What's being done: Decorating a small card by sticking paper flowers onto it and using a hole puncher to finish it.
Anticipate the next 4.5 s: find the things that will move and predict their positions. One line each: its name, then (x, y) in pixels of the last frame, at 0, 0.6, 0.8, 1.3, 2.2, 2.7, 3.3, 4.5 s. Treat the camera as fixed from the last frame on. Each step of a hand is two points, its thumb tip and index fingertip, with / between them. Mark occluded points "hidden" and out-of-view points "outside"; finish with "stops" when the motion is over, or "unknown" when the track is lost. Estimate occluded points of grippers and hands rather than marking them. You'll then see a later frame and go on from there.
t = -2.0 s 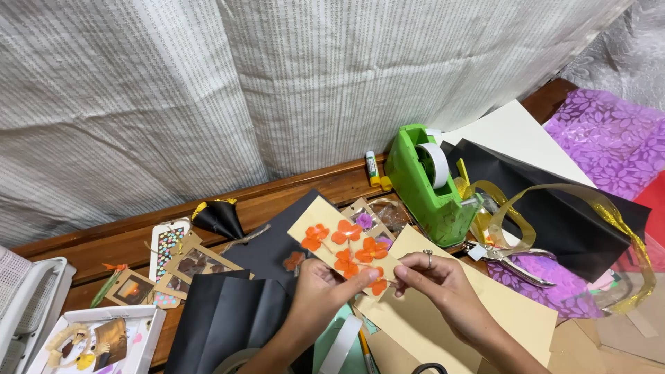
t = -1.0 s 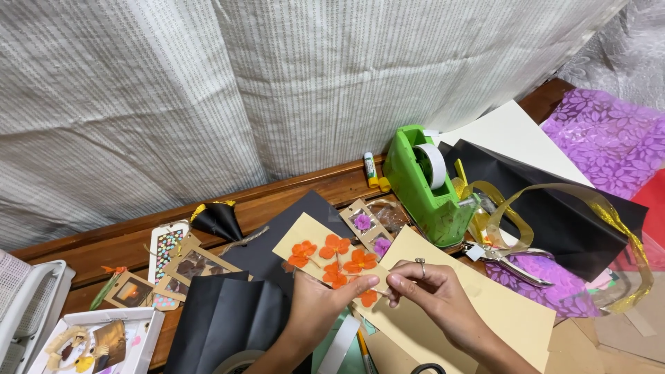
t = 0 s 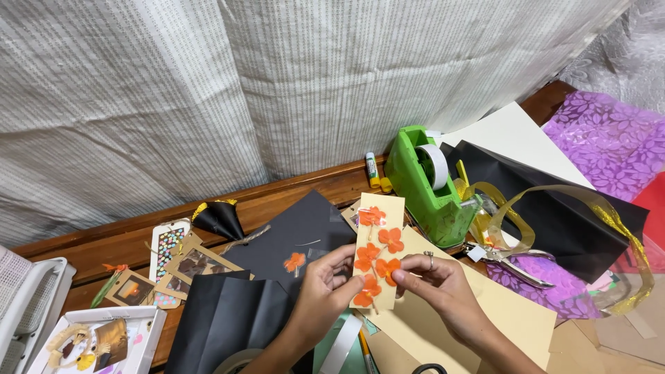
cream card with orange flowers: (377, 251) (383, 264) (370, 247) (334, 222) (322, 225) (300, 238) (299, 230) (288, 228)
left hand: (367, 273)/(374, 249) (383, 290)/(382, 272) (375, 256)/(376, 230) (335, 206)/(337, 189) (304, 248)/(306, 229) (303, 273)/(303, 252) (313, 280)/(308, 255) (316, 281)/(305, 251)
right hand: (395, 275)/(392, 278) (395, 262)/(392, 275) (381, 247)/(376, 253) (347, 224)/(345, 224) (341, 241)/(338, 232) (340, 255)/(324, 244) (319, 278)/(322, 278) (318, 281)/(317, 282)

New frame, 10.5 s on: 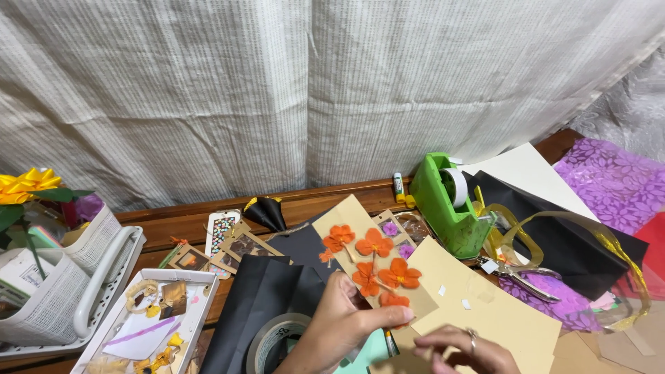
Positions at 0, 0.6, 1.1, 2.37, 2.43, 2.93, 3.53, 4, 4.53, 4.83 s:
cream card with orange flowers: (374, 262) (384, 239) (395, 247) (423, 299) (421, 317) stops
black-handled scissors: hidden hidden hidden outside outside outside (459, 370) (442, 298) (420, 294) (417, 293)
white double-sided tape roll: hidden (362, 329) (362, 329) (368, 328) (373, 322) (376, 312) (372, 301) stops
left hand: (417, 313)/(415, 297) (394, 281)/(385, 293) (377, 263)/(376, 243) (360, 349)/(389, 315) (368, 348)/(392, 308) (384, 322)/(387, 303) (382, 309)/(382, 260) (381, 306)/(383, 290) stops
right hand: (430, 364)/(411, 344) (411, 298)/(411, 308) (430, 301)/(424, 304) (456, 363)/(453, 357) outside/(454, 368) outside outside/(470, 353) (482, 320)/(453, 291) (455, 310)/(429, 287) (453, 308)/(427, 286)

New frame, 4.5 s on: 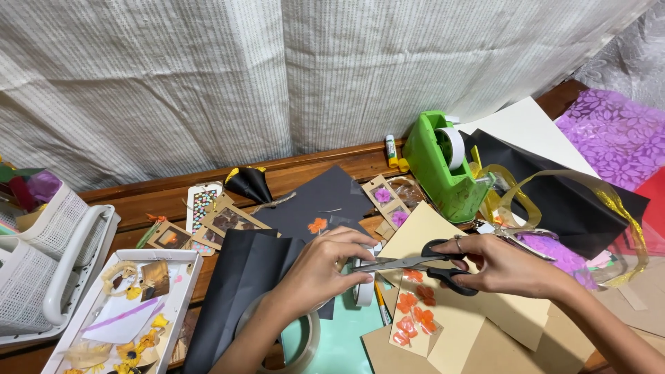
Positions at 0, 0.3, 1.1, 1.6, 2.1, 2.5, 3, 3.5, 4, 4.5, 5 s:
cream card with orange flowers: (415, 312) (415, 312) (415, 312) (415, 312) (415, 312) (415, 312) (415, 312) (422, 314) hidden hidden (336, 21)
black-handled scissors: (416, 264) (413, 264) (447, 257) (421, 372) outside outside outside hidden hidden hidden hidden
small piece of white tape: hidden hidden hidden (397, 251) (428, 281) (461, 271) (433, 251) (404, 224) (430, 85) (453, 140) (448, 142)
left hand: (373, 279)/(375, 266) (371, 282)/(376, 263) (359, 293)/(375, 218) (360, 256)/(400, 252) (401, 292)/(438, 279) (414, 290)/(402, 233) (400, 276)/(403, 246) (381, 262)/(389, 236) (386, 251)/(387, 246) (382, 219)/(386, 209) (387, 223)/(396, 208)
right hand: (453, 279)/(425, 256) (450, 277)/(422, 255) (483, 283)/(460, 249) (438, 371)/(425, 365) (432, 290)/(438, 284) (462, 316)/(471, 269) (418, 318)/(436, 257) (406, 298)/(409, 225) (418, 172)/(437, 93) (427, 228)/(462, 144) (405, 238)/(452, 150)

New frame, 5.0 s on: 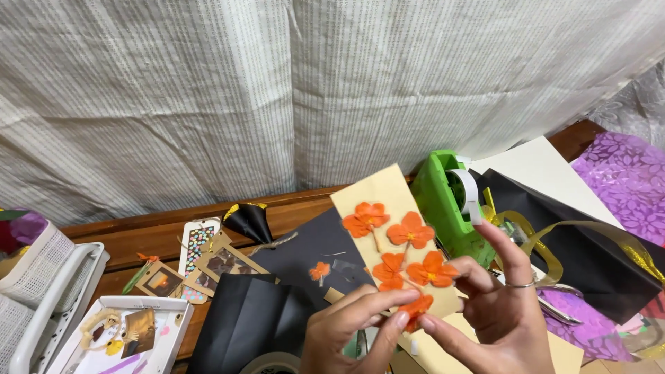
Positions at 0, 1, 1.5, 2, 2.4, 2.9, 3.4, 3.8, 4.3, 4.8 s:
cream card with orange flowers: hidden (392, 233) (401, 236) (404, 240) (409, 236) (404, 235) (383, 232) (382, 232) (378, 233) (386, 233)
small piece of white tape: (475, 213) (422, 309) (420, 306) (424, 305) (428, 304) (427, 302) (419, 291) (417, 290) (412, 288) (411, 288)
left hand: (405, 311)/(416, 292) (414, 314)/(413, 282) (415, 314)/(415, 287) (409, 310)/(412, 291) (414, 319)/(414, 282) (416, 317)/(413, 280) (408, 311)/(402, 271) (407, 312)/(398, 273) (402, 307)/(396, 268) (402, 307)/(392, 268)
right hand: (425, 323)/(479, 221) (436, 307)/(439, 306) (424, 305)/(434, 300) (422, 310)/(465, 284) (440, 298)/(458, 263) (425, 317)/(458, 240) (423, 301)/(421, 291) (414, 299)/(418, 291) (417, 302)/(413, 287) (411, 297)/(419, 287)

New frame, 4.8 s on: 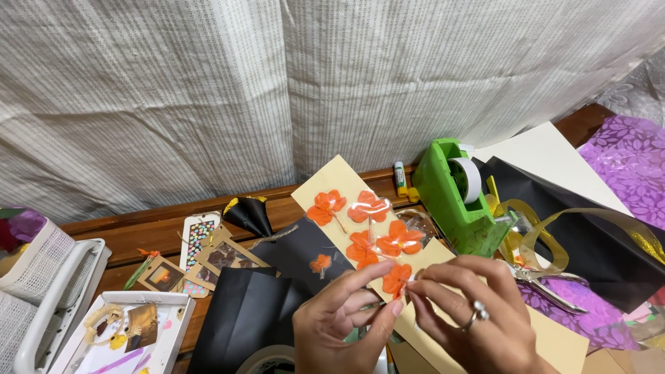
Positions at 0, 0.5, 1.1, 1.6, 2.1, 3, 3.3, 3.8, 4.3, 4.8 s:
cream card with orange flowers: (364, 230) (365, 229) (375, 235) (375, 237) (369, 238) (366, 230) (369, 244) (369, 243) (371, 243) (368, 238)
small piece of white tape: (409, 282) (412, 280) (422, 290) (419, 287) (421, 280) hidden hidden hidden hidden hidden
left hand: (400, 301)/(390, 262) (403, 296)/(399, 264) (415, 306)/(408, 271) (409, 300)/(407, 272) (406, 297)/(408, 271) (410, 306)/(402, 269) (379, 294)/(389, 267) (378, 289)/(384, 264) (389, 293)/(384, 270) (390, 296)/(383, 272)
right hand: (409, 292)/(418, 281) (414, 296)/(412, 284) (419, 295)/(432, 297) (411, 299)/(422, 291) (414, 300)/(423, 287) (479, 255)/(485, 264) (473, 263)/(488, 261) (442, 308)/(411, 297) (409, 335)/(392, 328) (465, 264)/(451, 292)

